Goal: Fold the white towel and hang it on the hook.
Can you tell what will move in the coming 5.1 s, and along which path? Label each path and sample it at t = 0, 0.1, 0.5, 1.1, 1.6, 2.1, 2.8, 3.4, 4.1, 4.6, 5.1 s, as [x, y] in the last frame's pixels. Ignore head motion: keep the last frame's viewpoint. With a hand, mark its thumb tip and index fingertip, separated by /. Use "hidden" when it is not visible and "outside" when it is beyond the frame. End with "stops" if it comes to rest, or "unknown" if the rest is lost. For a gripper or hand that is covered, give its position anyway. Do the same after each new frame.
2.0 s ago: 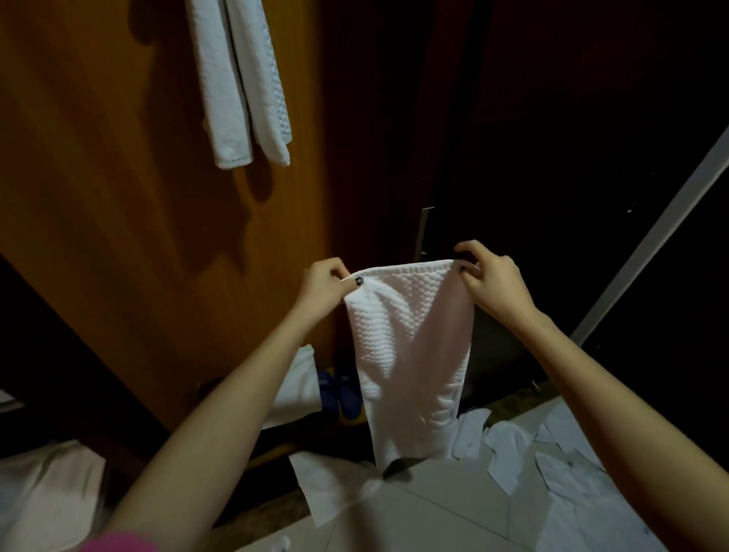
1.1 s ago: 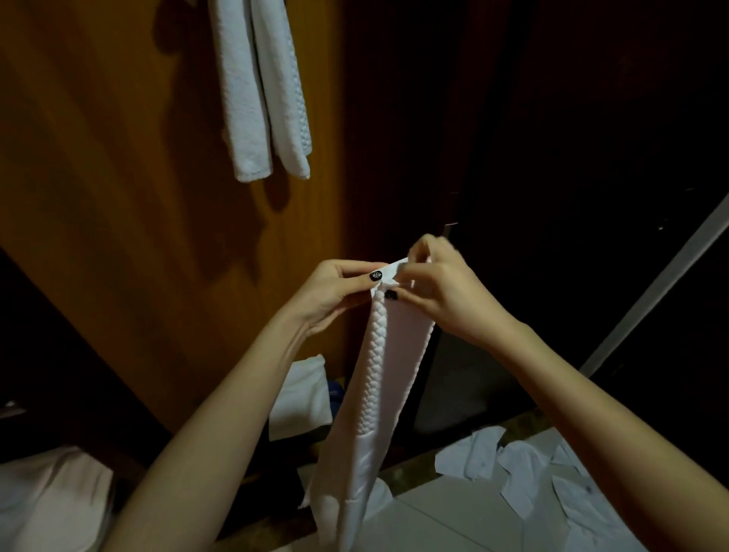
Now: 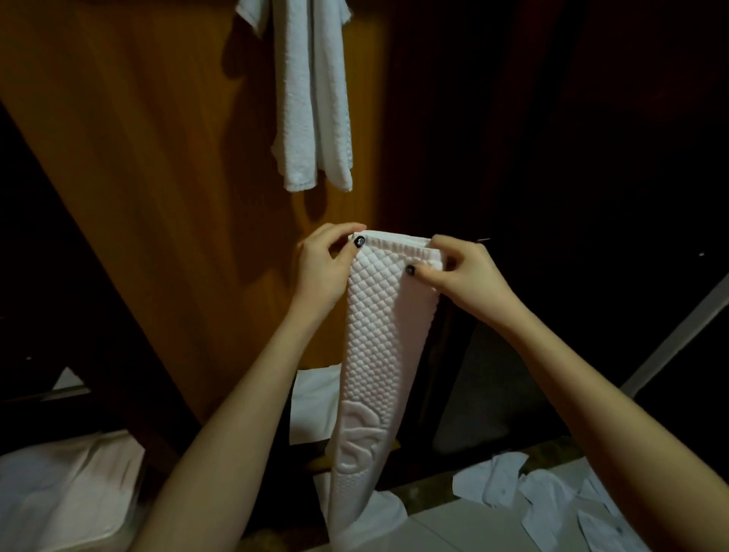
white textured towel with embossed logo: [376, 376] [384, 368] [389, 356] [410, 345] [421, 331] [416, 329] [440, 337] [402, 366] [424, 319] [436, 316] [444, 301]
left hand: [355, 238]/[362, 225] [353, 231]/[357, 216] [345, 235]/[350, 228] [393, 298]/[389, 315] [399, 288]/[395, 287] [405, 307]/[381, 312] [446, 313]/[435, 289] [411, 270]/[391, 246] [389, 291]/[391, 314] [410, 309]/[408, 294] [408, 292]/[420, 287]
right hand: [411, 265]/[423, 271] [416, 249]/[427, 237] [406, 243]/[402, 234] [456, 177]/[436, 189] [504, 144]/[457, 166] [459, 160]/[434, 178] [483, 139]/[462, 163] [423, 298]/[412, 297] [449, 214]/[434, 221] [467, 196]/[439, 204] [482, 191]/[447, 201]

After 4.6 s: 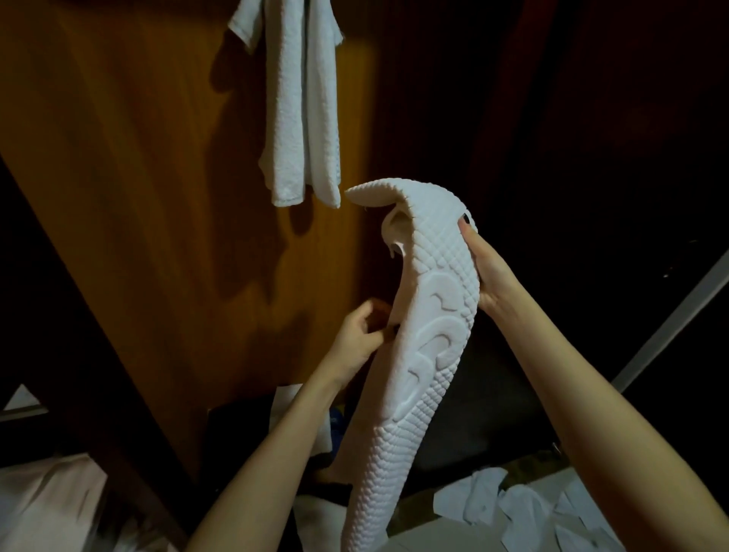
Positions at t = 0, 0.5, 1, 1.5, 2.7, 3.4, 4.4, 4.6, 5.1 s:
white textured towel with embossed logo: [424, 336] [428, 319] [426, 326] [400, 324] outside outside outside outside outside
left hand: [399, 328]/[397, 314] [397, 311]/[409, 307] [394, 318]/[396, 316] [391, 333]/[384, 331] outside outside outside outside [261, 40]/[244, 22]
right hand: [455, 218]/[428, 225] [469, 214]/[435, 221] [472, 214]/[445, 221] [434, 211]/[425, 213] outside outside outside outside [332, 50]/[334, 36]

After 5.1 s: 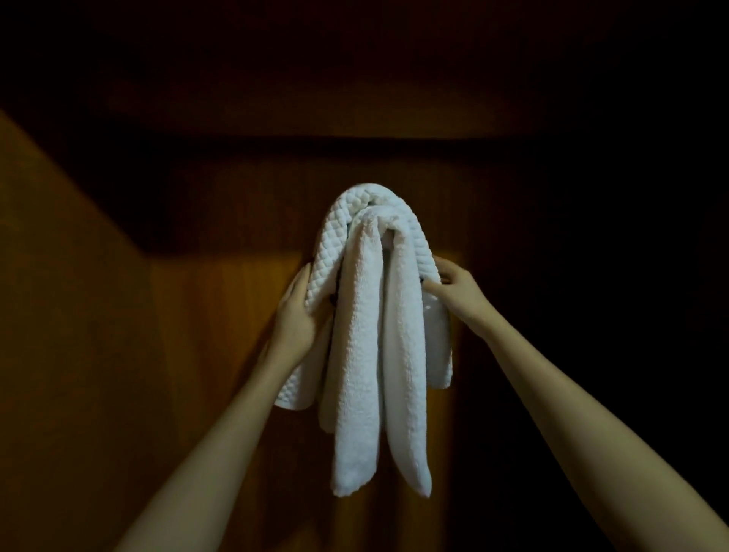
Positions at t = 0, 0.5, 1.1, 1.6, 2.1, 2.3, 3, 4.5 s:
white textured towel with embossed logo: [355, 199] [293, 228] [377, 249] hidden hidden hidden hidden hidden
left hand: [333, 286]/[318, 263] [320, 300]/[327, 290] [337, 325]/[339, 314] [314, 449]/[308, 411] outside outside unknown
right hand: [415, 281]/[416, 262] [434, 281]/[426, 280] [426, 313]/[416, 320] [467, 447]/[467, 415] outside outside unknown

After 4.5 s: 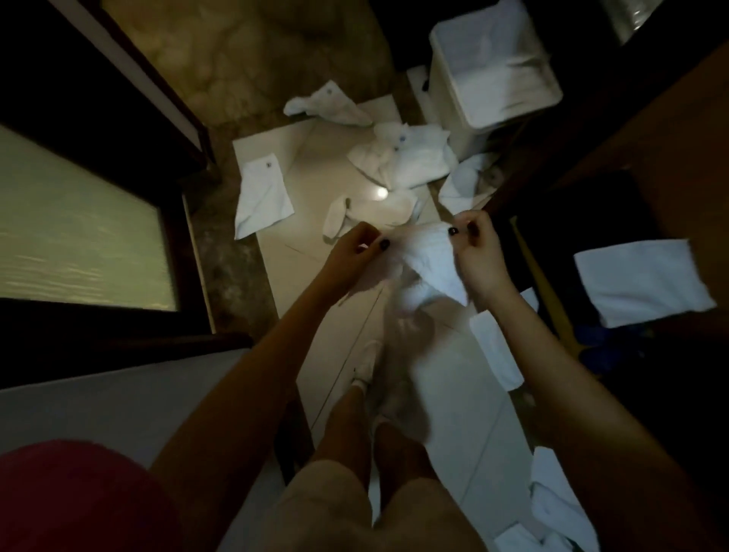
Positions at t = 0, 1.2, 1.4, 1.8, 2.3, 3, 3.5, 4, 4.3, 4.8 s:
white textured towel with blue label: [412, 273] outside outside outside outside outside outside hidden hidden outside
left hand: [388, 240]/[381, 248] outside outside outside outside outside unknown
right hand: [453, 232]/[448, 225] outside outside outside outside outside unknown

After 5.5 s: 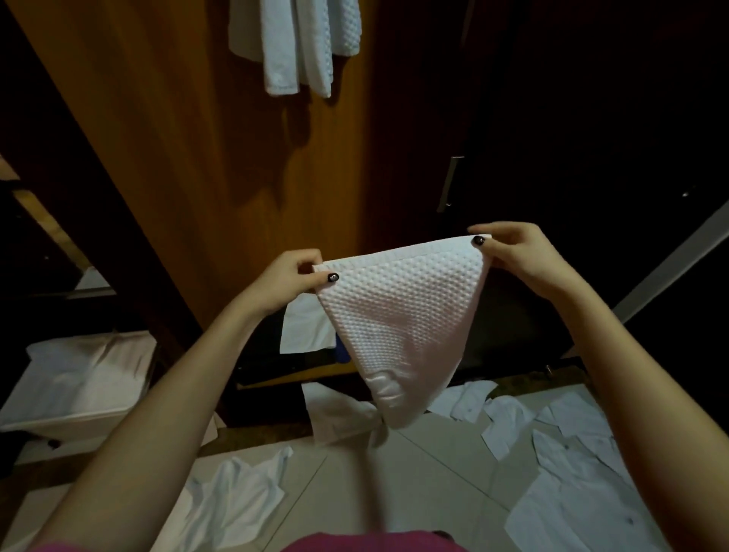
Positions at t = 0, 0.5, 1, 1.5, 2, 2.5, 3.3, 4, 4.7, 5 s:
white textured towel with blue label: [404, 324] [365, 349] [367, 339] [363, 354] [361, 365] [360, 328] [381, 310] [388, 289] [423, 241] [423, 241]
left hand: [334, 276]/[320, 281] [314, 261]/[309, 263] [324, 253]/[316, 271] [355, 241]/[357, 236] [354, 220]/[363, 215] [369, 237]/[364, 188] [363, 203]/[359, 193] [361, 262]/[356, 272] [397, 214]/[389, 235] [401, 215]/[400, 226]
right hand: [473, 241]/[466, 229] [448, 257]/[454, 262] [427, 264]/[425, 251] [379, 249]/[383, 251] [359, 223]/[372, 218] [365, 209]/[378, 209] [428, 177]/[444, 185] [424, 124]/[418, 126] [477, 8]/[457, 7] [474, 3]/[452, 2]

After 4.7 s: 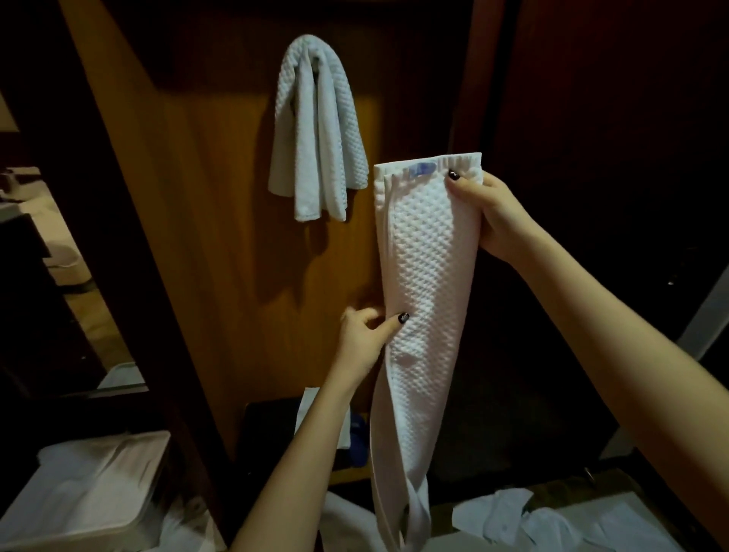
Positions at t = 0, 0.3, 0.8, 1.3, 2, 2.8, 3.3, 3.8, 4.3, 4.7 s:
white textured towel with blue label: [424, 336] [424, 336] [426, 342] [380, 390] [391, 336] [419, 374] [421, 367] [410, 359] [402, 374] [398, 402]
left hand: [401, 314]/[396, 331] [405, 315]/[404, 324] [404, 323]/[390, 299] [363, 294]/[366, 287] [364, 398]/[356, 402] [400, 379]/[405, 373] [405, 353]/[409, 356] [388, 323]/[384, 352] [396, 330]/[398, 328] [398, 336]/[400, 330]
right hand: [445, 181]/[432, 179] [442, 179]/[428, 177] [445, 189]/[437, 196] [400, 338]/[390, 345] [420, 270]/[415, 268] [431, 300]/[423, 298] [443, 284]/[432, 288] [456, 278]/[455, 290] [432, 313]/[421, 312] [413, 383]/[413, 375]

